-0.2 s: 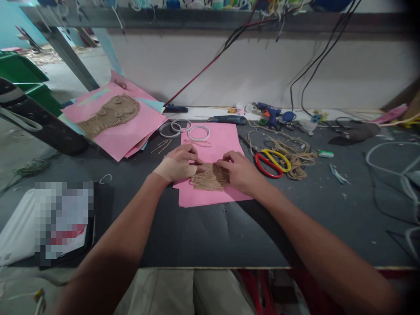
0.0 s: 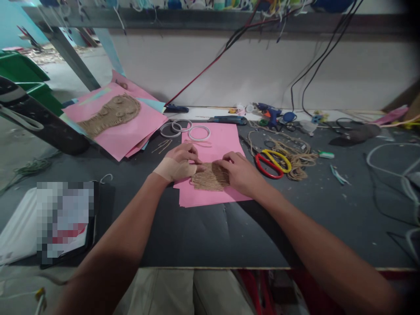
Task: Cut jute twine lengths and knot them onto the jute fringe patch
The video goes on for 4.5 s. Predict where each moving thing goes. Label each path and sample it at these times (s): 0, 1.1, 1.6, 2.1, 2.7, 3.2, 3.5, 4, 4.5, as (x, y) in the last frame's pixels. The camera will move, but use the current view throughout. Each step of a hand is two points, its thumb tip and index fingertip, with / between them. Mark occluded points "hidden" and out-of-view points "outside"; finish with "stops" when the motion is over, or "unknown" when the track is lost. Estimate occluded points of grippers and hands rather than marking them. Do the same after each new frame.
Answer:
short jute twine length: (199, 145) (199, 145) (199, 145) (199, 145) (199, 145) (199, 147) (204, 142) (209, 147) (211, 153)
left hand: (205, 168)/(202, 165) (197, 158)/(192, 144) (197, 159)/(194, 148) (197, 158)/(191, 145) (195, 158)/(191, 146) (195, 153)/(193, 140) (198, 154)/(197, 140) (206, 160)/(206, 147) (202, 158)/(204, 155)
right hand: (226, 170)/(214, 164) (222, 163)/(221, 162) (223, 163)/(221, 161) (225, 160)/(223, 161) (242, 143)/(233, 146) (235, 147)/(233, 152) (230, 152)/(226, 153) (223, 160)/(218, 159) (224, 161)/(219, 159)

